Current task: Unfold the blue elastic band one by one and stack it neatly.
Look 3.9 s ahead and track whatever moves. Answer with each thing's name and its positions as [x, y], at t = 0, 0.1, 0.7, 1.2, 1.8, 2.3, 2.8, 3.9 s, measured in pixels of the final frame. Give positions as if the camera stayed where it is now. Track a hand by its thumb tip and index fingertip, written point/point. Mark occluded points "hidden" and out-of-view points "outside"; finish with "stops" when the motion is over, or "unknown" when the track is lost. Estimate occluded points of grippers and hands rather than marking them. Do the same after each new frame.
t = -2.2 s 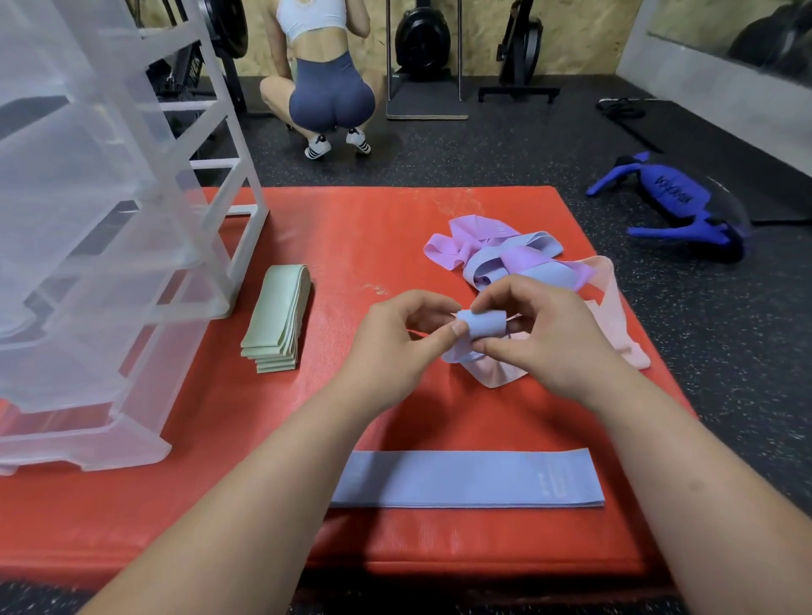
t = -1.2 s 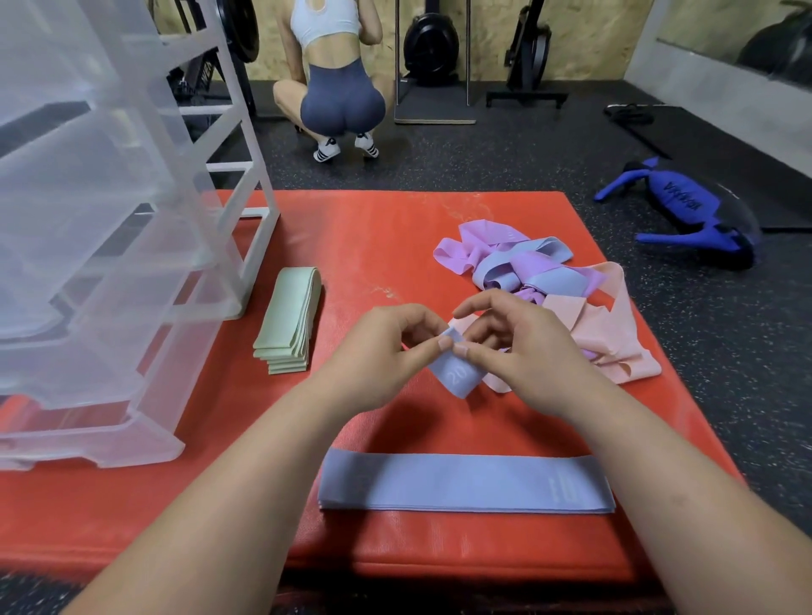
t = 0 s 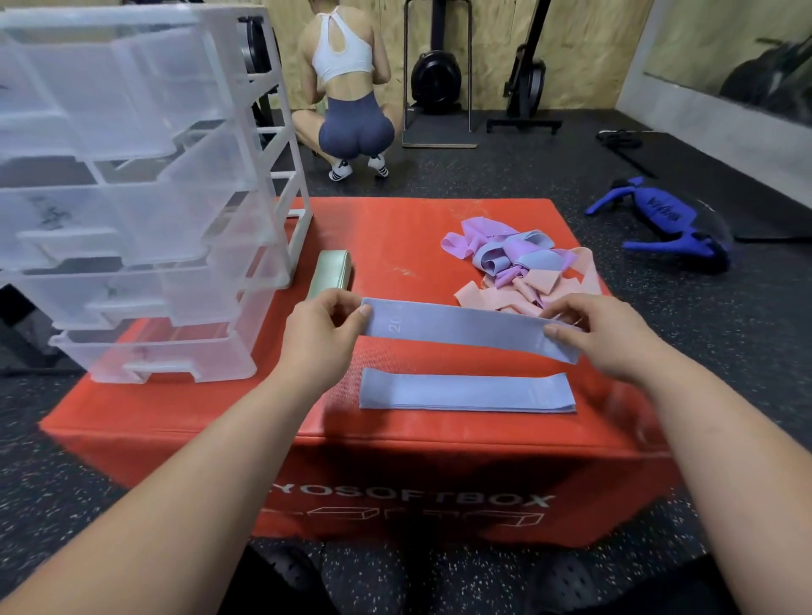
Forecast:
blue elastic band: [467, 327] [467, 335] [465, 388] stops
blue elastic band: [500, 251] [500, 251] [500, 251] [500, 251] [500, 251] [500, 251] [500, 251] [469, 293]
left hand: [364, 307]/[363, 313] [360, 314]/[359, 320] [368, 367]/[370, 362] [388, 414]/[394, 366] [394, 409]/[403, 358] [439, 347]/[438, 317] [444, 324]/[442, 302] [433, 300]/[447, 278]
right hand: [549, 334]/[544, 322] [553, 340]/[545, 324] [552, 383]/[549, 360] [554, 424]/[537, 372] [548, 416]/[533, 369] [495, 309]/[499, 292] [477, 283]/[486, 285] [483, 298]/[483, 282]

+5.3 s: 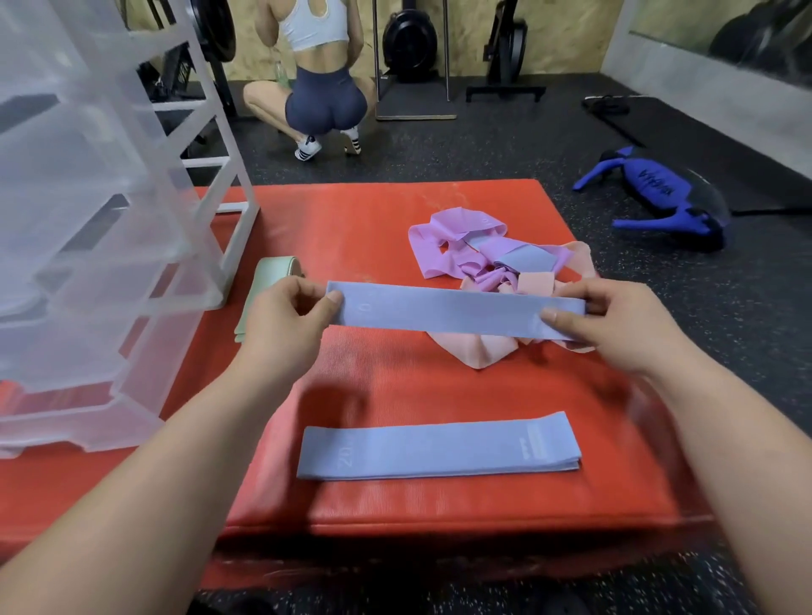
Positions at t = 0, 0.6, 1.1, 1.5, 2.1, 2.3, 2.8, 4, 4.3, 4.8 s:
blue elastic band: [454, 311] [444, 399] [440, 434] [440, 436] [444, 446] stops
blue elastic band: [528, 259] [528, 259] [528, 259] [528, 259] [528, 259] [528, 259] [528, 259] [534, 273] [474, 285] [459, 295]
left hand: [335, 290]/[328, 303] [317, 390]/[309, 390] [312, 425]/[311, 402] [345, 463]/[345, 400] [345, 484]/[361, 408] [369, 446]/[372, 382] [427, 363]/[426, 323] [444, 327]/[448, 306] [471, 321]/[469, 296] [422, 303]/[432, 305]
right hand: [546, 318]/[549, 303] [561, 394]/[565, 375] [544, 425]/[542, 407] [540, 462]/[523, 400] [543, 481]/[521, 416] [529, 422]/[521, 375] [531, 285]/[539, 274] [534, 261]/[536, 261] [468, 293]/[460, 284] [475, 306]/[464, 278]

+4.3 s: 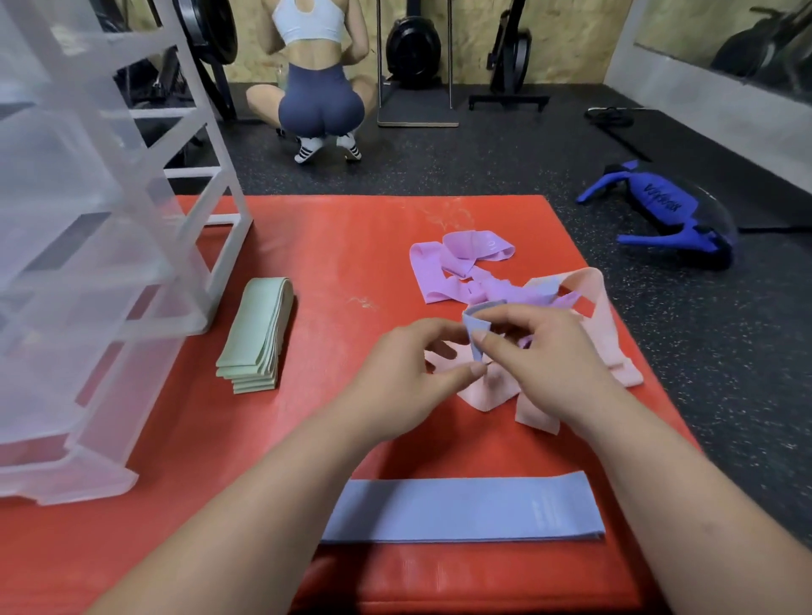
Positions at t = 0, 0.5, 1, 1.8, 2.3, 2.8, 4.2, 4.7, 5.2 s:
blue elastic band: [482, 323] [465, 331] [466, 339] [426, 283] [414, 345] [405, 352] [442, 510] [442, 513] [449, 507]
left hand: [479, 365]/[477, 334] [423, 338]/[435, 341] [428, 331]/[431, 341] [347, 264]/[357, 277] [387, 311]/[398, 321] [266, 317]/[274, 329] [324, 530]/[329, 473] [324, 555]/[336, 490] [346, 548]/[348, 514]
right hand: [476, 333]/[467, 322] [482, 344]/[471, 312] [479, 350]/[479, 344] [556, 308]/[556, 308] [421, 373]/[413, 319] [480, 380]/[480, 377] [559, 542]/[547, 464] [563, 558]/[543, 479] [573, 500]/[570, 467]

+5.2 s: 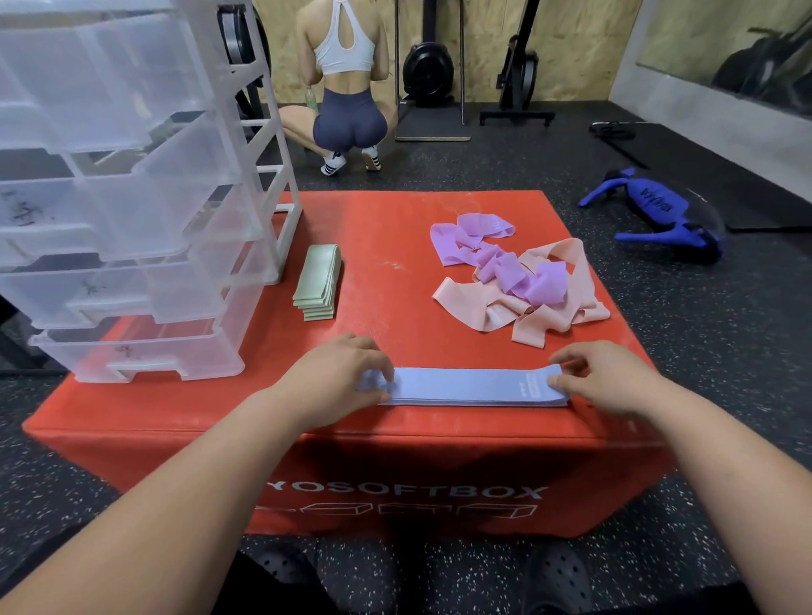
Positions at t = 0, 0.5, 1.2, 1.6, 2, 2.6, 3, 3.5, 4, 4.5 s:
stack of blue elastic bands: [462, 387] [468, 388] [465, 381] [435, 368] [372, 369] [371, 375] [377, 378] [382, 381] [384, 381] [372, 360]
left hand: [394, 397]/[394, 379] [391, 397]/[393, 380] [493, 344]/[470, 332] [440, 337]/[431, 312] [321, 346]/[314, 332] [320, 365]/[331, 334] [355, 402]/[357, 351] [365, 406]/[370, 354] [362, 402]/[359, 369] [364, 362]/[351, 351]
right hand: [550, 383]/[550, 366] [555, 394]/[560, 384] [489, 371]/[493, 330] [443, 398]/[446, 326] [406, 402]/[399, 352] [394, 396]/[390, 343] [401, 400]/[391, 346] [406, 402]/[393, 356] [406, 369]/[424, 344] [391, 351]/[386, 305]

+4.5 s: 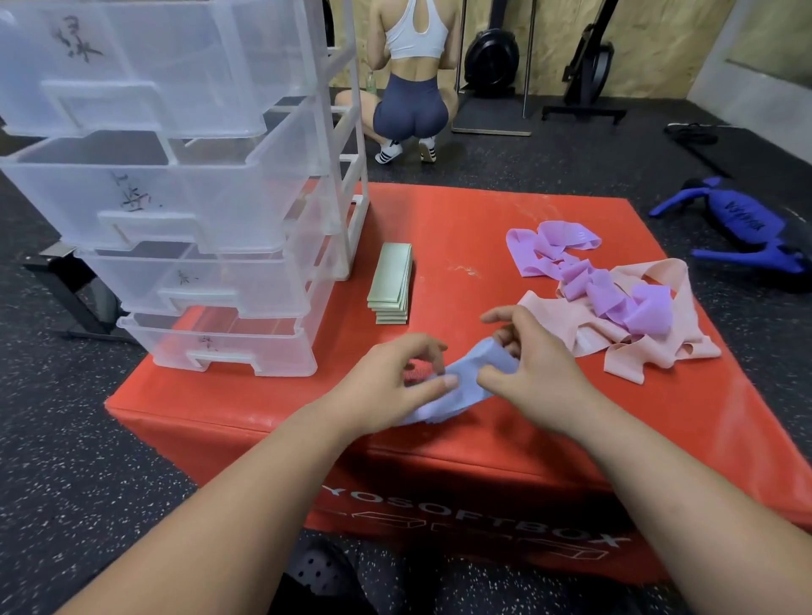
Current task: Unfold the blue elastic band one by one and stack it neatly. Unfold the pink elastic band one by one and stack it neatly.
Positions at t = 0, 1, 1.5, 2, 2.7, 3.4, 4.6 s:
stack of blue elastic bands: [462, 383] [468, 282] [465, 272] [463, 281] stops
pink elastic band: [567, 322] [567, 322] [567, 322] [567, 322] [567, 322] [560, 324] [544, 365]
left hand: [453, 384]/[439, 370] [462, 282]/[453, 266] [471, 282]/[458, 265] [493, 335]/[493, 298] [540, 376]/[542, 338] [556, 320]/[558, 308] [549, 402]/[522, 388]
right hand: [485, 376]/[483, 324] [464, 260]/[460, 237] [470, 258]/[469, 245] [570, 322]/[565, 305] [575, 353]/[575, 326] [578, 319]/[572, 291] [591, 337]/[594, 328]

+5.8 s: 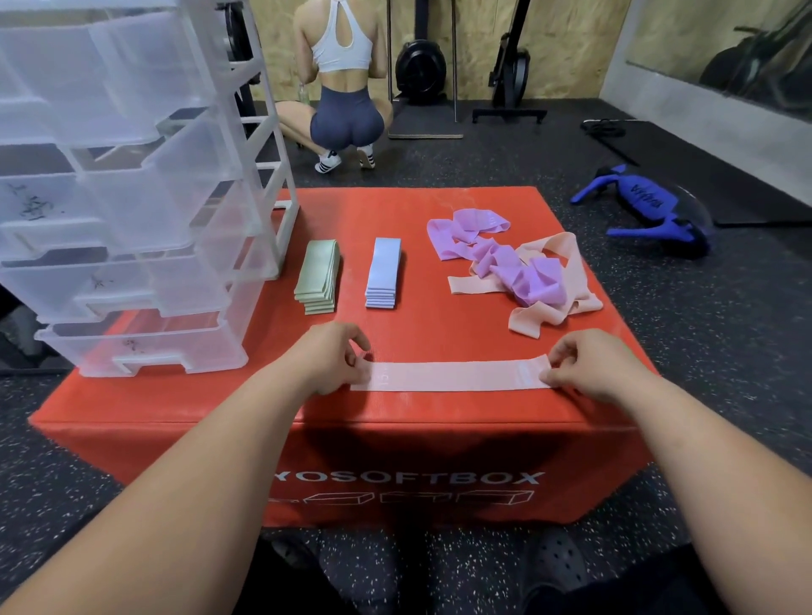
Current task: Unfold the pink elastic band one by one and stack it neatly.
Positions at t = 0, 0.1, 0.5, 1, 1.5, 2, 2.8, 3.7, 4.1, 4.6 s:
pink elastic band: [538, 316] [538, 316] [528, 317] [464, 301] [442, 305] [436, 310] [441, 295] [451, 320] [453, 360] [452, 372]
left hand: [360, 373]/[367, 351] [359, 371]/[366, 345] [393, 347]/[394, 323] [448, 288]/[451, 306] [409, 302]/[419, 303] [424, 285]/[427, 286] [383, 259]/[385, 262] [351, 308]/[344, 305] [362, 348]/[355, 338] [363, 364]/[361, 352]
right hand: [544, 383]/[554, 371] [543, 379]/[552, 360] [528, 334]/[526, 325] [452, 299]/[455, 298] [463, 308]/[459, 286] [438, 305]/[436, 301] [482, 325]/[491, 319] [539, 319]/[536, 300] [548, 356]/[539, 331] [540, 378]/[533, 356]

